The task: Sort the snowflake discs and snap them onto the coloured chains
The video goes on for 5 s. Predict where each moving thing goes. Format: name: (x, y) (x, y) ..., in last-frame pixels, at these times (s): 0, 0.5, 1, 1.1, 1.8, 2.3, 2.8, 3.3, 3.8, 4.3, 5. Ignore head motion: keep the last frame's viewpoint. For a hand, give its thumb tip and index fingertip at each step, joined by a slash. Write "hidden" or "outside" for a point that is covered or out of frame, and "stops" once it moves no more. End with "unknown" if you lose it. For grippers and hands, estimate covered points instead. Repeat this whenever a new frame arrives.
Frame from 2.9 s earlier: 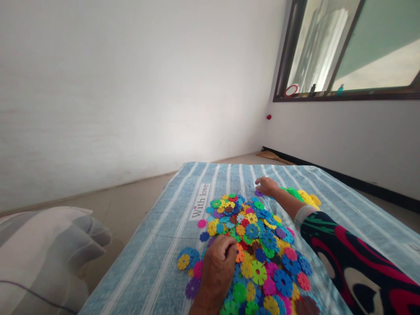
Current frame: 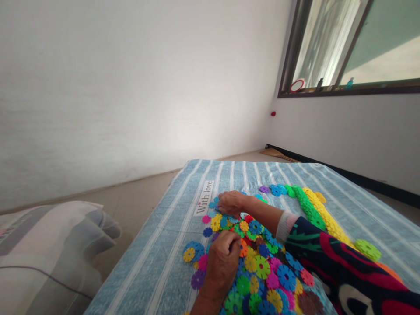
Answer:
purple snowflake disc: hidden hidden (251, 178) (262, 178) (263, 187) stops
orange snowflake disc: (242, 249) (242, 248) (242, 247) (242, 246) (242, 245) (242, 245) (242, 244) (242, 244) (244, 244) (242, 238) (242, 239)
left hand: (235, 240)/(241, 246) (236, 240)/(241, 245) (237, 239)/(241, 243) (237, 238)/(242, 243) (237, 239)/(241, 242) (238, 238)/(241, 242) (237, 237)/(240, 239) (236, 235)/(239, 236) (236, 241)/(241, 236) (238, 240)/(238, 230) (239, 239)/(236, 231)
right hand: (226, 213)/(227, 213) (221, 211)/(228, 216) (253, 174)/(254, 181) (261, 174)/(262, 180) (263, 183)/(263, 180) (262, 190)/(257, 189) (279, 216)/(280, 225) outside outside outside outside

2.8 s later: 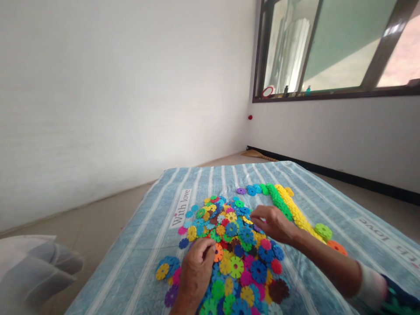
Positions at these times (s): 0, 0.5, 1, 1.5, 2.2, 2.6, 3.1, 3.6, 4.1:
orange snowflake disc: (217, 253) (217, 253) (218, 252) (217, 247) (217, 247) (218, 245) (273, 281) (308, 246) (338, 240)
left hand: (213, 246)/(216, 248) (212, 244)/(216, 245) (211, 250)/(217, 244) (214, 249)/(214, 239) (214, 248)/(213, 240) (213, 244)/(210, 238) (260, 273)/(259, 251) (262, 273)/(261, 259) (256, 266)/(257, 256)
right hand: (252, 218)/(253, 226) outside outside outside outside outside (274, 294)/(271, 266) (303, 253)/(302, 239) (335, 242)/(334, 238)

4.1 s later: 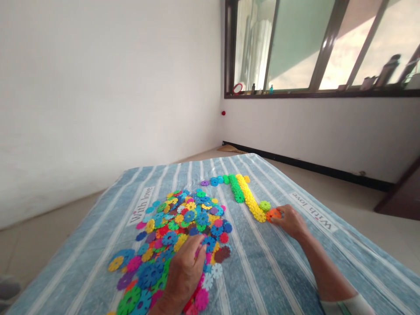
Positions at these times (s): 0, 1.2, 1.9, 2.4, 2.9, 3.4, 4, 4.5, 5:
lime green snowflake disc: hidden hidden (172, 244) (172, 245) (177, 241) (182, 239) (216, 253) (249, 216) (266, 203)
left hand: (203, 246)/(206, 238) (201, 254)/(208, 250) (170, 246)/(174, 242) (168, 241)/(172, 233) (170, 238)/(174, 232) (177, 240)/(179, 232) (210, 251)/(210, 239) (212, 252)/(214, 246) (212, 253)/(216, 256)
right hand: (272, 217)/(274, 214) (271, 216)/(274, 212) (241, 244)/(244, 250) (241, 243)/(244, 250) (240, 240)/(244, 249) (239, 237)/(244, 248) (220, 266)/(217, 244) (248, 222)/(247, 211) (268, 208)/(264, 200)

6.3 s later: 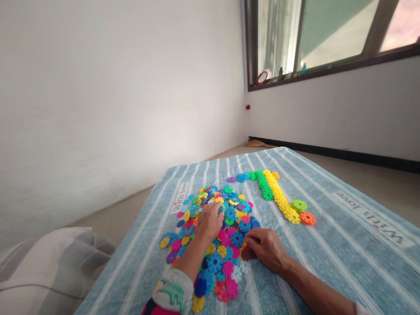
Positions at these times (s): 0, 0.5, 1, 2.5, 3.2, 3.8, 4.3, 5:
lime green snowflake disc: hidden hidden (214, 209) (300, 200) (298, 201) stops
left hand: (221, 214)/(223, 205) (217, 212)/(221, 210) (212, 208)/(212, 213) (229, 237)/(230, 238) (229, 238)/(230, 238) (220, 235)/(223, 237) (198, 229)/(200, 229) (216, 270)/(216, 266)
right hand: (248, 239)/(248, 248) (249, 239)/(248, 248) (248, 237)/(246, 242) (300, 201)/(302, 195) (296, 203)/(298, 196) (268, 218)/(269, 225) (256, 235)/(259, 243) (255, 235)/(258, 243)

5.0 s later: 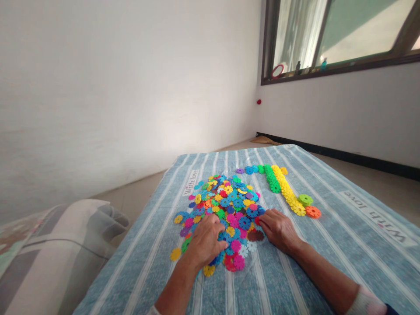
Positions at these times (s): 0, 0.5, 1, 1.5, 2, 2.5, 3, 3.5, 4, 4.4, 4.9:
blue snowflake disc: hidden hidden hidden hidden hidden hidden (248, 211) (240, 205) (248, 211) (252, 213) (240, 182)
left hand: (224, 245)/(223, 241) (218, 244)/(220, 236) (234, 225)/(230, 228) (246, 219)/(247, 221) (249, 225)/(243, 223) (244, 219)/(242, 217) (246, 217)/(246, 216) (240, 208)/(240, 210) (244, 209)/(247, 202) (249, 212)/(256, 205) (239, 185)/(244, 180)
right hand: (261, 220)/(262, 228) (259, 218)/(261, 226) (259, 216)/(261, 224) (260, 215)/(261, 222) (260, 216)/(260, 222) (258, 216)/(261, 222) (253, 217)/(253, 214) (255, 214)/(255, 218) (256, 208)/(252, 214) stops

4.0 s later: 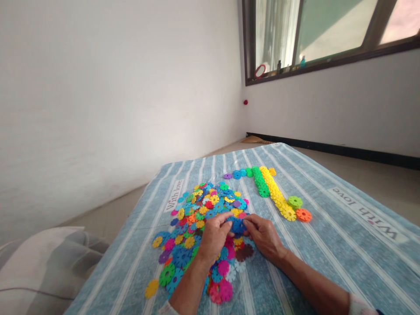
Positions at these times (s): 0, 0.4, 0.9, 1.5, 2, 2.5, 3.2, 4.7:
blue snowflake disc: (236, 225) (239, 227) (226, 192) (237, 173) (236, 173) (236, 173) (236, 177) (236, 177)
left hand: (231, 223)/(234, 213) (236, 227)/(244, 217) (225, 195)/(231, 189) (235, 175)/(240, 175) (234, 176)/(238, 175) (234, 178)/(236, 177) (206, 205)/(209, 201) (164, 237)/(165, 235)
right hand: (243, 221)/(240, 227) (241, 222)/(239, 227) (243, 219)/(241, 226) (241, 230)/(238, 232) (241, 230)/(234, 231) (241, 231)/(234, 231) (242, 229)/(241, 234) (246, 230)/(247, 220)

